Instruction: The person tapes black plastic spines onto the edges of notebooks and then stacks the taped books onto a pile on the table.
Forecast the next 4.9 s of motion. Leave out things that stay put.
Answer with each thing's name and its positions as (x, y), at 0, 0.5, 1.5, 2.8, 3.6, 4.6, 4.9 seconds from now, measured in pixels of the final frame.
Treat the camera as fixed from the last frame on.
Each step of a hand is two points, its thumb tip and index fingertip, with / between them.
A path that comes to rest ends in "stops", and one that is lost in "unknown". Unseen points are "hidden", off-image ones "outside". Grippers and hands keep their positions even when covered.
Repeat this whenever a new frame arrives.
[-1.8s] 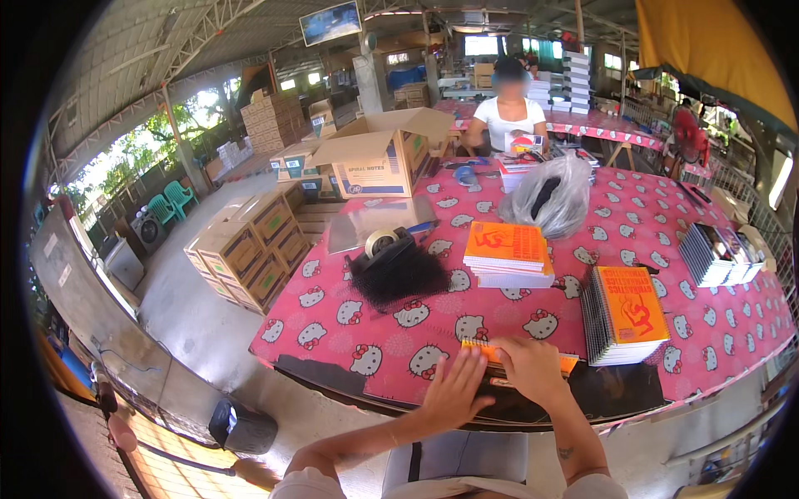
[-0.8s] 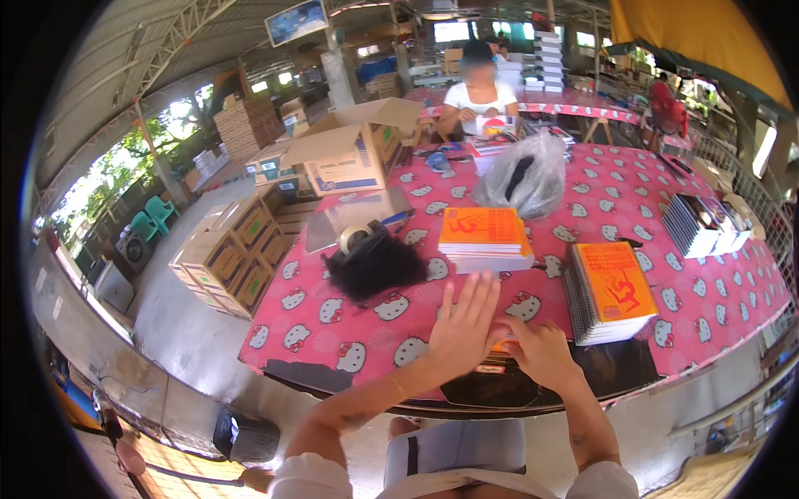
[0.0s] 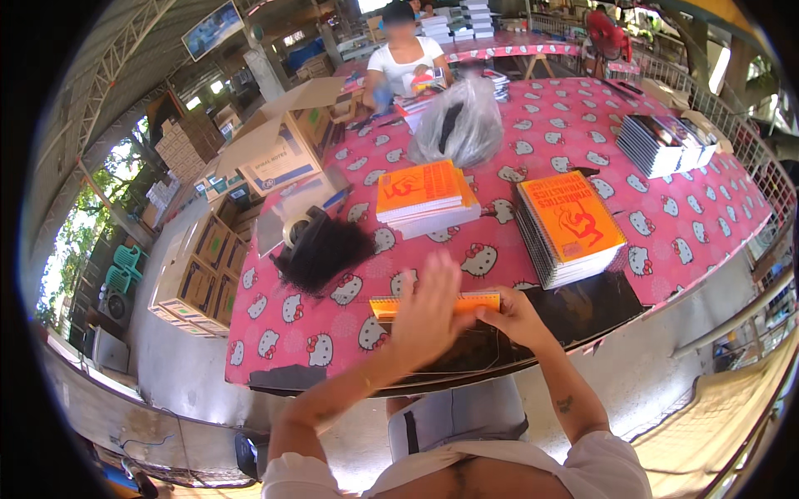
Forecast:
orange gymnastics notebook: (434, 306) (424, 307) (423, 311) (571, 211) stops
orange gymnastics notebook: (417, 186) (417, 186) (417, 186) (419, 187) (439, 312) (464, 301) (460, 304)
black notebook holder stand: (449, 346) (449, 346) (449, 346) (449, 346) (439, 349) (466, 341) (466, 341)
black plastic spiral coil: (431, 297) (424, 298) (425, 305) (538, 220) stops
left hand: (468, 320)/(445, 270) (477, 325)/(457, 274) (474, 311)/(469, 302) (412, 214)/(412, 202) (414, 323)/(407, 288) (356, 289)/(353, 267) (366, 293)/(362, 281)
right hand: (473, 312)/(469, 301) (466, 316)/(463, 306) (481, 303)/(486, 296) (601, 269)/(608, 244) (465, 329)/(482, 283) (496, 310)/(507, 271) (419, 310)/(413, 295)

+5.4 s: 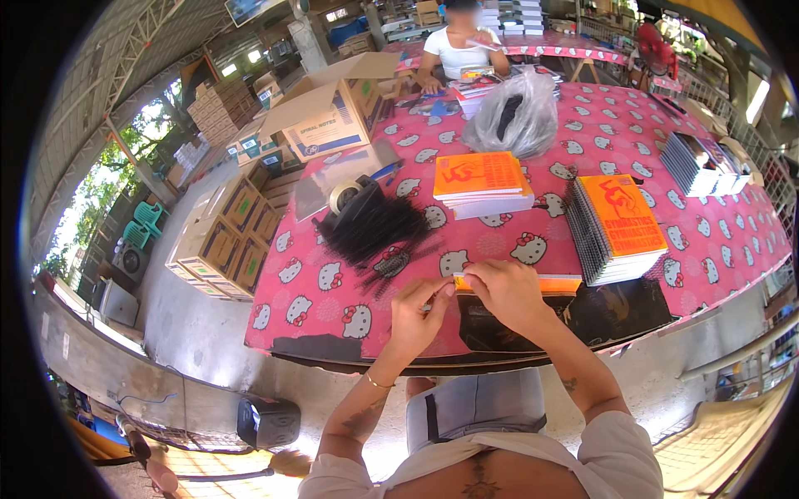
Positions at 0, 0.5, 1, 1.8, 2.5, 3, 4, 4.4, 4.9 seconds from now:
orange gymnastics notebook: (517, 286) (517, 287) (517, 285) (520, 287) (512, 289) (505, 294) (486, 287) (489, 288) (497, 286)
black plastic spiral coil: (418, 299) (419, 290) (425, 281) (442, 278) (486, 280) (494, 287) (485, 277) (490, 278) (497, 279)
left hand: (448, 287)/(448, 278) (447, 281)/(445, 274) (458, 283)/(454, 268) (483, 292)/(452, 251) (498, 301)/(482, 256) (510, 325)/(504, 282) (528, 314)/(522, 265) (540, 295)/(535, 264) (527, 290)/(523, 281)
right hand: (471, 280)/(475, 277) (469, 282)/(472, 279) (473, 284)/(473, 275) (503, 289)/(494, 274) (519, 287)/(511, 273) (544, 295)/(547, 259) (532, 296)/(530, 290) (536, 297)/(539, 292) (545, 284)/(557, 277)

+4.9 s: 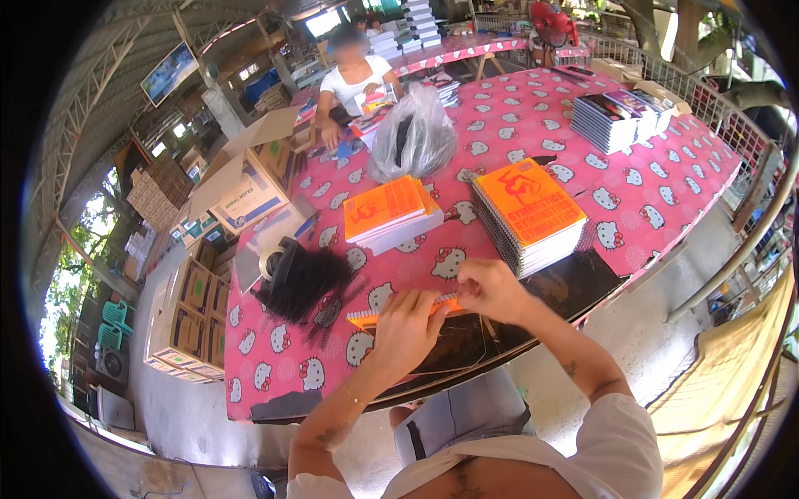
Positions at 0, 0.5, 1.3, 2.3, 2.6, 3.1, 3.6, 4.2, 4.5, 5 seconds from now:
orange gymnastics notebook: (411, 312) (514, 188) (528, 199) stops
orange gymnastics notebook: (383, 207) (383, 207) (385, 204) (414, 290) (406, 312) (428, 307) (421, 305) (416, 308) stops
black plastic spiral coil: (411, 304) (558, 157) (496, 216) stops
black plastic spiral coil: hidden hidden hidden hidden hidden (321, 284) (346, 338) (345, 336) (346, 336) (336, 333)
left hand: (443, 306)/(436, 300) (490, 148)/(489, 114) (381, 229)/(380, 218) (424, 290)/(412, 269) (349, 336)/(334, 319) (335, 279)/(329, 279) (363, 328)/(359, 315) (364, 326)/(358, 317) (365, 329)/(361, 320) (368, 324)/(361, 311)
right hand: (459, 295)/(468, 286) (550, 203)/(544, 172) (506, 252)/(511, 218) (457, 295)/(457, 267) (445, 306)/(455, 262) (460, 302)/(471, 261) (392, 316)/(388, 308) (387, 314)/(386, 310) stops

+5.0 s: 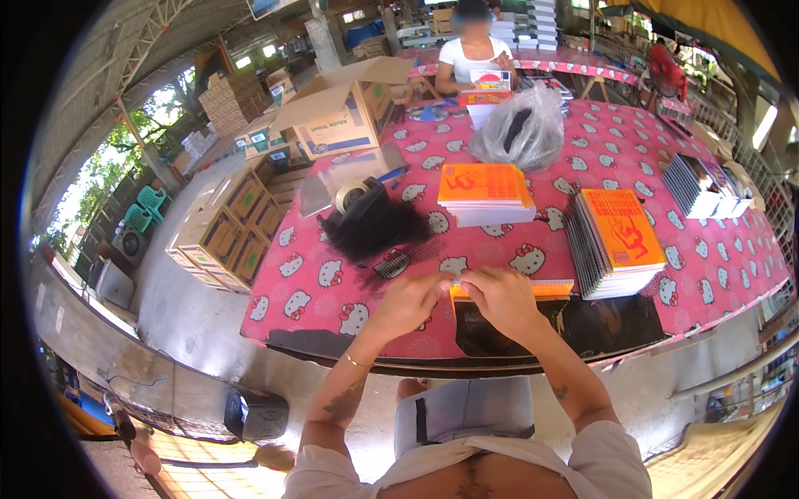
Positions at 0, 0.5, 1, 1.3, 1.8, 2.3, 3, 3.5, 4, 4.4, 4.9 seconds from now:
orange gymnastics notebook: (511, 291) (512, 293) (513, 290) (518, 291) (507, 290) (512, 286) (499, 290) (489, 290) (492, 291) (489, 284) (489, 284)
black notebook holder stand: (506, 328) (506, 328) (506, 328) (506, 328) (506, 328) (506, 328) (506, 328) (506, 328) (485, 329) stops
black plastic spiral coil: (412, 288) (410, 294) (437, 283) (452, 282) (474, 278) (498, 276) (497, 281) (495, 281) (494, 284) (485, 276) (485, 276)
left hand: (447, 290)/(447, 275) (457, 291)/(454, 282) (485, 313)/(465, 271) (488, 309)/(469, 261) (494, 301)/(481, 256) (508, 296)/(497, 250) (515, 332)/(516, 286) (525, 330)/(512, 279) (451, 264)/(447, 231) (377, 193)/(371, 185) (414, 178)/(399, 159)
right hand: (467, 287)/(470, 284) (492, 287)/(489, 277) (505, 288)/(499, 280) (505, 288)/(500, 279) (526, 295)/(519, 282) (528, 297)/(526, 274) (525, 299)/(526, 290) (518, 304)/(514, 294) (519, 307)/(522, 282) (649, 405)/(605, 401) (611, 267)/(602, 270)

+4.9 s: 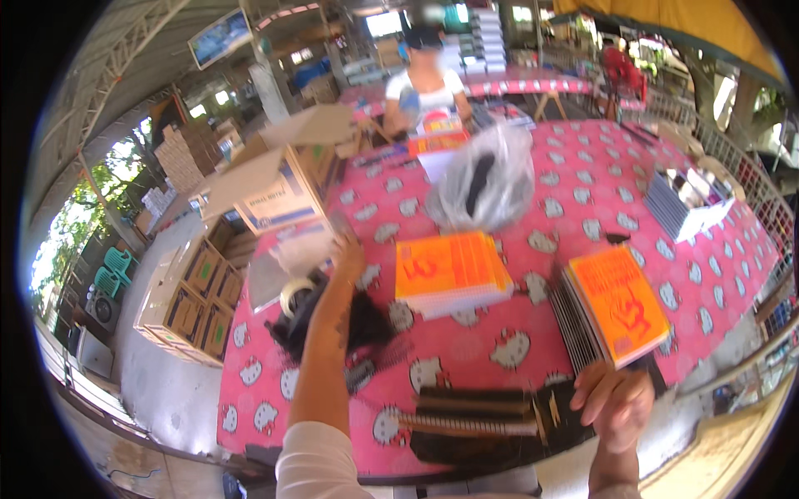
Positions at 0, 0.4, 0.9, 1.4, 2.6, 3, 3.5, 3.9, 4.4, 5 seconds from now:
blue-handled pliers: (340, 253) (351, 246) (406, 440) (505, 470) (375, 462) stops
black plastic spiral coil: (456, 425) (452, 417) (464, 418) (457, 423) (461, 415) stops
left hand: (365, 251)/(346, 231) (369, 250)/(364, 236) (408, 418)/(411, 390) (491, 448)/(514, 443) (491, 410)/(484, 402) (497, 399)/(494, 391) (513, 429)/(487, 391) (516, 414)/(487, 370) (502, 410)/(492, 380) (525, 429)/(496, 383)
right hand: (616, 421)/(604, 413) (499, 438)/(497, 408) (492, 422)/(489, 404) (501, 417)/(490, 407) (513, 402)/(509, 393) (511, 400)/(509, 391) (512, 406)/(511, 388) (511, 406)/(507, 393) stops

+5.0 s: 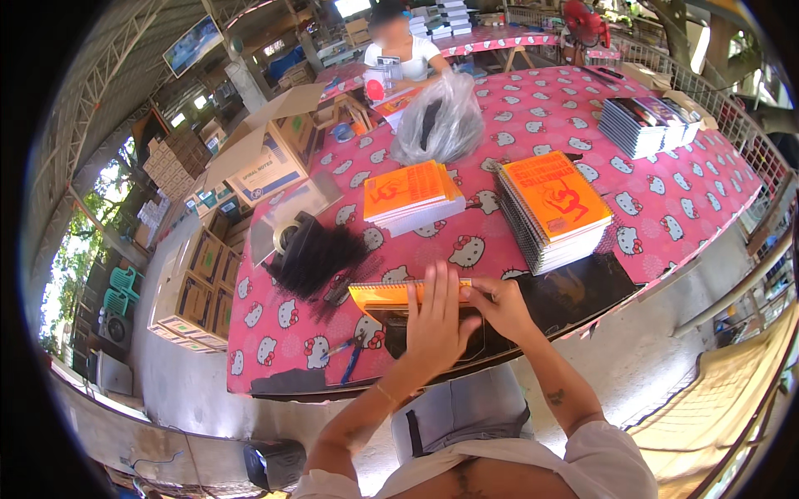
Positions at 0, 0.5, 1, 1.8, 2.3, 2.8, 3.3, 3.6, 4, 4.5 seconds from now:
orange gymnastics notebook: (411, 296) (407, 300) (405, 302) (563, 185) (551, 193) stops
orange gymnastics notebook: (404, 188) (404, 188) (404, 188) (404, 188) (404, 188) (402, 189) (460, 257) (447, 285) (437, 295) (453, 296)
black notebook holder stand: (432, 333) (432, 333) (432, 333) (432, 333) (432, 333) (432, 333) (432, 333) (432, 333) (440, 332) (453, 333)
black plastic spiral coil: (411, 284) (407, 291) (404, 296) (530, 192) (519, 203) stops
left hand: (480, 315)/(447, 272) (452, 289)/(449, 275) (455, 297)/(448, 290) (521, 218)/(536, 207) (547, 238)/(548, 218) (398, 220)/(397, 209) (417, 236)/(425, 221) (411, 280)/(419, 269) (383, 310)/(389, 295) (355, 267)/(349, 265)
right hand: (463, 293)/(463, 286) (466, 297)/(466, 288) (459, 292)/(471, 281) (605, 218)/(602, 210) (605, 214)/(604, 205) (555, 253)/(560, 234) (492, 284)/(495, 263) (471, 308)/(475, 282) (464, 308)/(476, 274) (488, 288)/(513, 243)

